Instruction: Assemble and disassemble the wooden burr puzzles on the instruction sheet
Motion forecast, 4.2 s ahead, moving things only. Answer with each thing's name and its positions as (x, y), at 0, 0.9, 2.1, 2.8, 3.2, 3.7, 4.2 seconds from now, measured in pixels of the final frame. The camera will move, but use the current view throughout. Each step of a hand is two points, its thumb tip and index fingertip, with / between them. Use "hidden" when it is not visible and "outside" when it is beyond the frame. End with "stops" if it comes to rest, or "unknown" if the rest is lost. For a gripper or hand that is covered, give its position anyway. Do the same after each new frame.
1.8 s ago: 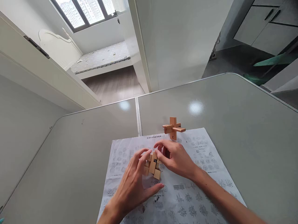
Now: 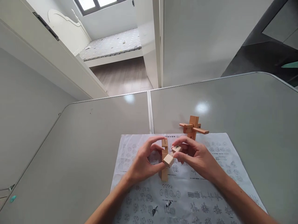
light notched wooden bar marked 3: (171, 156) (169, 147) (164, 147) (162, 149) (164, 151) (164, 152) (163, 154)
left hand: (167, 163)/(165, 139) (169, 163)/(164, 139) (170, 162)/(164, 139) (170, 161)/(163, 139) (170, 164)/(164, 139) (169, 165)/(165, 142) (169, 167)/(167, 145)
right hand: (172, 153)/(172, 149) (172, 149)/(172, 143) (171, 151)/(173, 149) (172, 153)/(173, 157) (171, 148)/(169, 148) (169, 152)/(169, 155) (169, 155)/(171, 159)

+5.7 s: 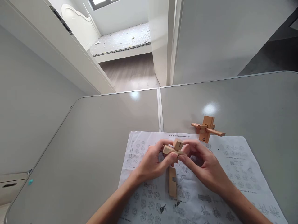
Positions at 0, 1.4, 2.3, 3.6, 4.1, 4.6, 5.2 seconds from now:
light wooden burr puzzle: (174, 151) (173, 154) (175, 151) (163, 144) (165, 145) (166, 147) (167, 148)
light notched wooden bar marked 2: (173, 182) (173, 182) (173, 182) (182, 156) (186, 150) (186, 146) (183, 149)
left hand: (177, 154)/(177, 148) (184, 172)/(176, 140) (179, 161)/(178, 150) (161, 136)/(166, 140) (164, 138)/(167, 141) stops
right hand: (180, 155)/(180, 149) (182, 158)/(182, 164) (178, 158)/(180, 159) (177, 172)/(178, 147) (184, 164)/(181, 142) (186, 152)/(177, 135) (183, 152)/(177, 148)

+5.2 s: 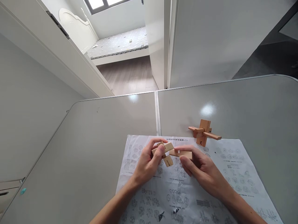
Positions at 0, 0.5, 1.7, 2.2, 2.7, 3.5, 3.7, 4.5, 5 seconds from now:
light wooden burr puzzle: (165, 153) (165, 152) (169, 148) (171, 151) (173, 154) (174, 155) (174, 155) (176, 160) (176, 164)
light notched wooden bar marked 2: (181, 154) (180, 153) (179, 153) (179, 151) (178, 153) (178, 157) (178, 156) (178, 160) (179, 165)
left hand: (163, 145)/(167, 145) (164, 144)/(168, 145) (173, 156)/(169, 138) (176, 164)/(172, 140) (176, 166)/(174, 141) (178, 169)/(176, 145) (177, 168)/(176, 145) (183, 183)/(181, 151) (182, 182)/(181, 152)
right hand: (181, 157)/(175, 153) (179, 156)/(179, 153) (182, 156)/(180, 152) (184, 154)/(179, 148) (183, 156)/(178, 151) (183, 159)/(177, 154) (182, 160)/(178, 153) (182, 161)/(178, 160) (183, 160)/(187, 173)

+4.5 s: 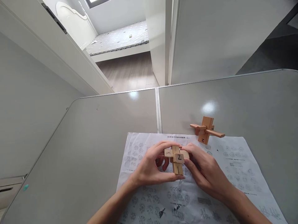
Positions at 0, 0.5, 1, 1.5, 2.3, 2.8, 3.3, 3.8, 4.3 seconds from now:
light wooden burr puzzle: (176, 158) (177, 162) (179, 156) (213, 158) (235, 148) (231, 149) (232, 147) (235, 148) (235, 148)
left hand: (184, 181)/(182, 148) (183, 180)/(182, 150) (183, 175)/(177, 136) (175, 156)/(172, 141) (172, 151)/(173, 148) (171, 153)/(174, 151) stops
right hand: (183, 158)/(179, 158) (184, 158)/(188, 171) (186, 150)/(192, 169) (225, 163)/(223, 185) (242, 150)/(239, 167) (240, 149)/(237, 167) (240, 147)/(238, 165) (236, 158)/(232, 180) (206, 186)/(209, 203)

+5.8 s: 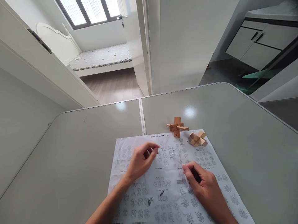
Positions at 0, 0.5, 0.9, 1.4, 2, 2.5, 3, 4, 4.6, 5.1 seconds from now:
left hand: (157, 149)/(159, 150) (157, 149)/(158, 150) (157, 149)/(159, 149) (158, 150)/(159, 150) (158, 149)/(159, 149) (157, 150)/(159, 149) (159, 150)/(160, 151) (159, 154)/(142, 159) (156, 157)/(142, 160) (154, 158)/(142, 160)
right hand: (183, 167)/(188, 180) (183, 167)/(188, 180) (182, 170)/(187, 180) (185, 170)/(189, 180) (185, 169)/(189, 180) (184, 169)/(189, 181) (184, 170)/(189, 180) (185, 171)/(200, 186) (184, 170)/(199, 185) (178, 157)/(188, 169)

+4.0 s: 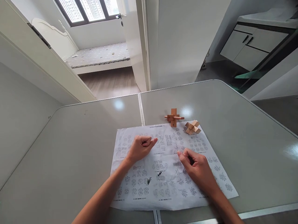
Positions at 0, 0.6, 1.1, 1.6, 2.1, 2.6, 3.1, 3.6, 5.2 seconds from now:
reddish-brown cross-shaped wooden burr puzzle: (174, 118) (174, 118) (174, 118) (173, 118) (162, 124) (151, 139) (150, 137) (148, 137) (159, 141)
left hand: (156, 140)/(141, 145) (153, 143)/(141, 146) (151, 144)/(141, 146) (150, 144)/(140, 146) (150, 138)/(143, 141) (152, 162)/(154, 128) (155, 158)/(153, 128) (152, 153)/(151, 127) (157, 151)/(154, 127)
right hand: (179, 154)/(192, 165) (178, 153)/(191, 165) (173, 142)/(182, 152) (168, 127)/(172, 127) (162, 127)/(162, 134) (154, 146)/(154, 156) (153, 144)/(154, 152) (152, 143)/(152, 152) (171, 134)/(172, 147)

